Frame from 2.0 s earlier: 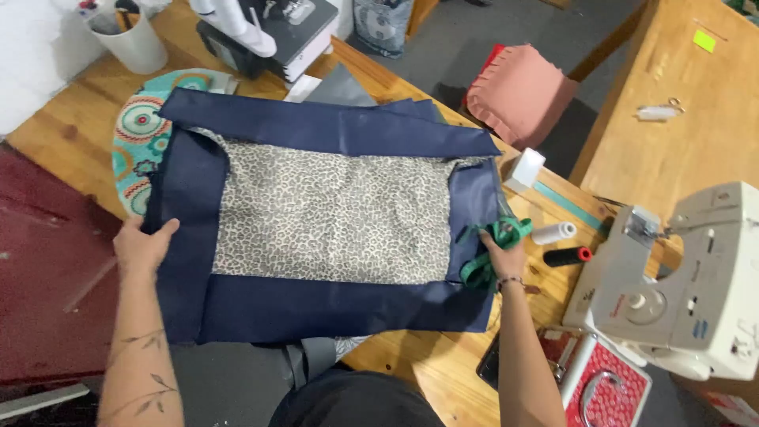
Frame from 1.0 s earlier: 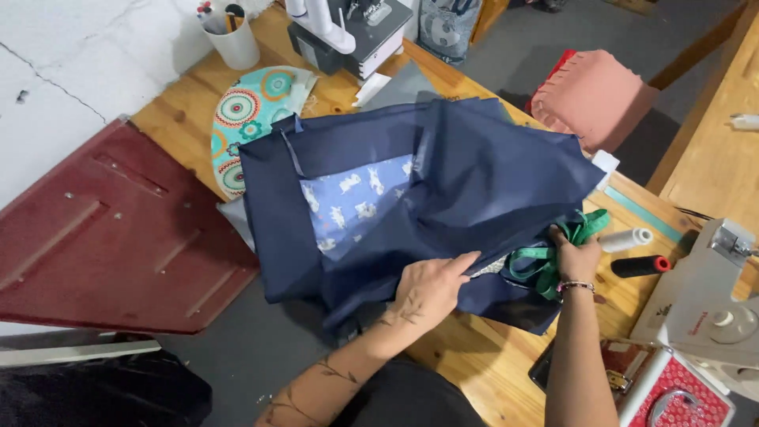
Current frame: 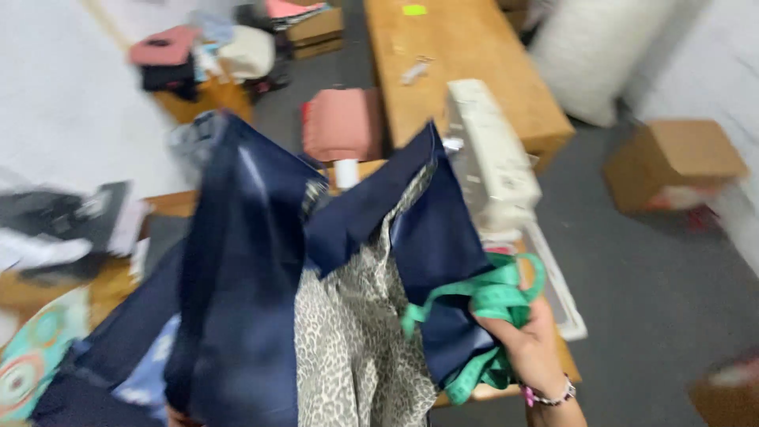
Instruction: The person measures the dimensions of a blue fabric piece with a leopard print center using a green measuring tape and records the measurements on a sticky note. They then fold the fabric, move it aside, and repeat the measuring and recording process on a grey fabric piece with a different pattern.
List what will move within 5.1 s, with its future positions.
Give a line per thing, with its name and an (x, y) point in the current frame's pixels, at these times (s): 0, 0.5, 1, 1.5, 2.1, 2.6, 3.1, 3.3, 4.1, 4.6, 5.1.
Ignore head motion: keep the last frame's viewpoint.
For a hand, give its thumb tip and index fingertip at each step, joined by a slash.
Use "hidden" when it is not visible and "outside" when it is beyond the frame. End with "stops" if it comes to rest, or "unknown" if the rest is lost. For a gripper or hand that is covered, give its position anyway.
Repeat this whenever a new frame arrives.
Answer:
navy fabric with leopard print center: (338, 302) outside outside (625, 85) (484, 71) (448, 74) (443, 56) (436, 60) stops
green measuring tape: (492, 308) outside outside (673, 52) outside (412, 11) (383, 94) (378, 103) (366, 39) (380, 20) outside
metal scissors: (421, 64) (421, 64) (421, 64) (421, 64) (421, 64) (421, 64) (380, 71) (367, 74) (354, 19) (367, 5) (385, 2)
small translucent plastic bottle: (412, 74) (412, 74) (412, 74) (412, 74) (412, 74) (412, 74) (412, 74) (382, 80) (365, 28) (376, 17) (378, 11)
left hand: (217, 415)/(197, 369) outside outside (564, 109)/(544, 109) (464, 143)/(458, 154) (462, 139)/(459, 145) (455, 39)/(432, 53) (447, 39)/(426, 55) (447, 70)/(422, 77) (434, 56)/(413, 68) (435, 3)/(409, 26)
right hand: (477, 316)/(487, 302) outside outside (675, 45)/(667, 29) outside (421, 12)/(410, 7) (381, 92)/(365, 95) (375, 101)/(366, 104) (365, 26)/(355, 34) (380, 11)/(368, 11) outside

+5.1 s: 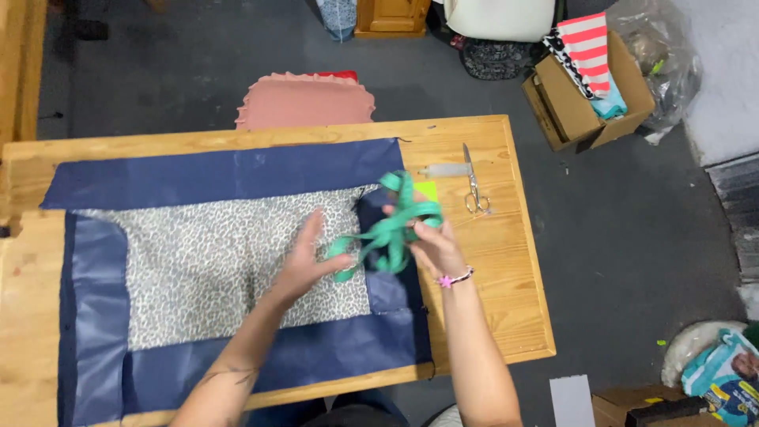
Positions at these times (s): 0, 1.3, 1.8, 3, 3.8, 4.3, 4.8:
green measuring tape: (394, 225) (271, 303) (248, 297) (383, 293) (398, 290) stops
left hand: (353, 266)/(318, 211) (246, 327)/(262, 308) (188, 304)/(173, 296) (379, 165)/(376, 164) (381, 145)/(377, 150) (374, 143)/(371, 146) (373, 142)/(369, 145)
right hand: (412, 221)/(407, 191) (318, 295)/(319, 290) (369, 268)/(371, 266) (389, 355)/(377, 365) (407, 357)/(401, 366) (405, 369)/(406, 369) (405, 374)/(409, 373)

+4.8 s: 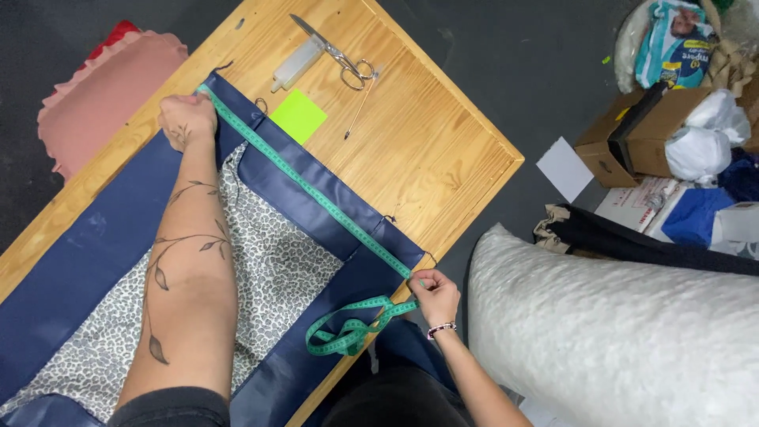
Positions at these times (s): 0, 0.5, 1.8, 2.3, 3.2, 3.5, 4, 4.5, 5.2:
green measuring tape: (350, 225) (343, 281) outside outside (264, 398) (263, 391) (259, 380) (258, 395) (261, 402)
left hand: (200, 97)/(198, 104) (352, 279)/(338, 302) outside outside outside outside outside outside outside
right hand: (412, 284)/(415, 280) (363, 300)/(354, 289) (408, 236)/(405, 233) (402, 242)/(407, 236) (412, 228)/(414, 226) (408, 234)/(410, 236) (410, 227)/(412, 228) (403, 232)/(410, 227) (394, 247)/(408, 237)

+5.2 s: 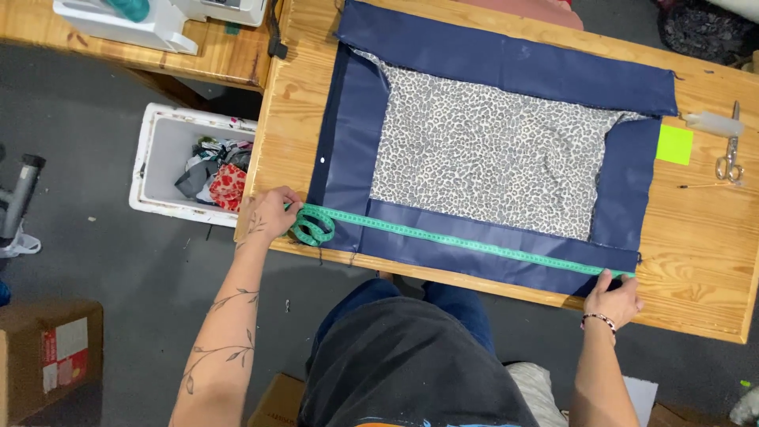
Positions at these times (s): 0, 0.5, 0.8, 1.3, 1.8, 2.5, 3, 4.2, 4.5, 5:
green measuring tape: (427, 236) (429, 237) (427, 237) (431, 238) (427, 230) (410, 239) (431, 239) (419, 240) (415, 238) (435, 209)
left hand: (298, 205)/(298, 207) (334, 208)/(324, 199) (377, 228)/(355, 191) (323, 216)/(342, 207) (305, 199)/(313, 185) (314, 215)/(310, 207) (295, 212)/(302, 209) (292, 213)/(295, 210) (291, 212)/(292, 212) (401, 157)/(402, 145)
right hand: (610, 272)/(621, 279) (590, 265)/(625, 277) (591, 265)/(630, 278) (591, 264)/(633, 276) (591, 264)/(629, 276) (583, 268)/(625, 274) (577, 264)/(629, 274) (581, 264)/(631, 275) (581, 263)/(631, 274) (578, 234)/(589, 229)

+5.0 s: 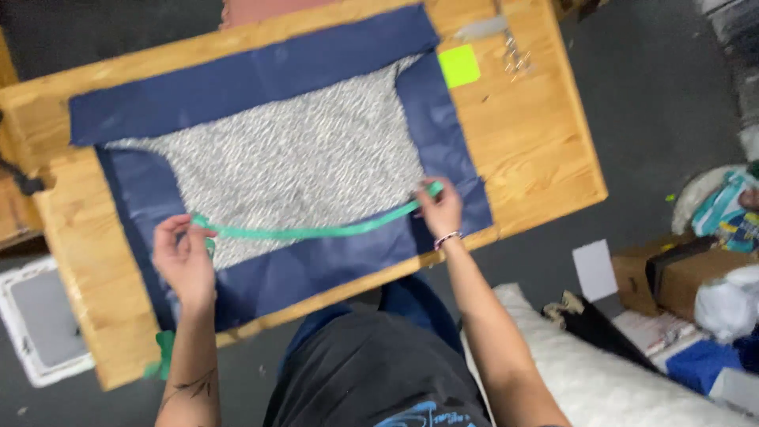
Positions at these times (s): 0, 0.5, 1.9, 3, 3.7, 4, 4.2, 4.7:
green measuring tape: (296, 234) (405, 107) stops
neon green sticky note pad: (459, 65) (459, 65) (487, 77) stops
thin orange pen: (505, 84) (502, 91) (538, 78) (504, 82) (507, 82) (506, 83) (509, 82) (521, 83)
left hand: (196, 227)/(187, 218) (400, 133)/(389, 113) (478, 88)/(474, 71) (474, 86)/(462, 66) (476, 87)/(463, 68) (475, 87)/(464, 67) (476, 87)/(467, 65) (477, 87)/(469, 62)
right hand: (416, 193)/(423, 182) (504, 76)/(512, 81) (511, 76)/(518, 73) (471, 72)/(471, 69) (475, 73)/(476, 70) (476, 74)/(475, 72) (477, 74)/(477, 71) (486, 75)/(487, 70)

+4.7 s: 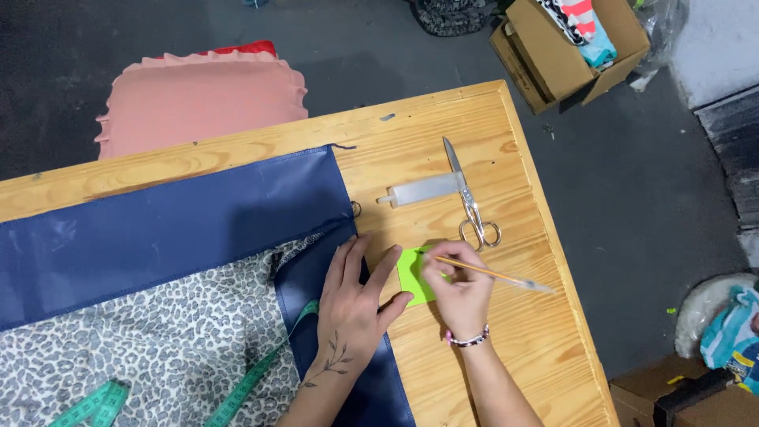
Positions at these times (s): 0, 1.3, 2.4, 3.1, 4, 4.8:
thin orange pen: (487, 272) (475, 296) (465, 289) (473, 286) (478, 286) (527, 267)
right hand: (430, 260)/(429, 256) (414, 273)/(420, 276) (409, 274)/(410, 277) (421, 272)/(422, 273) (427, 269)/(428, 269) (483, 285)/(479, 282)

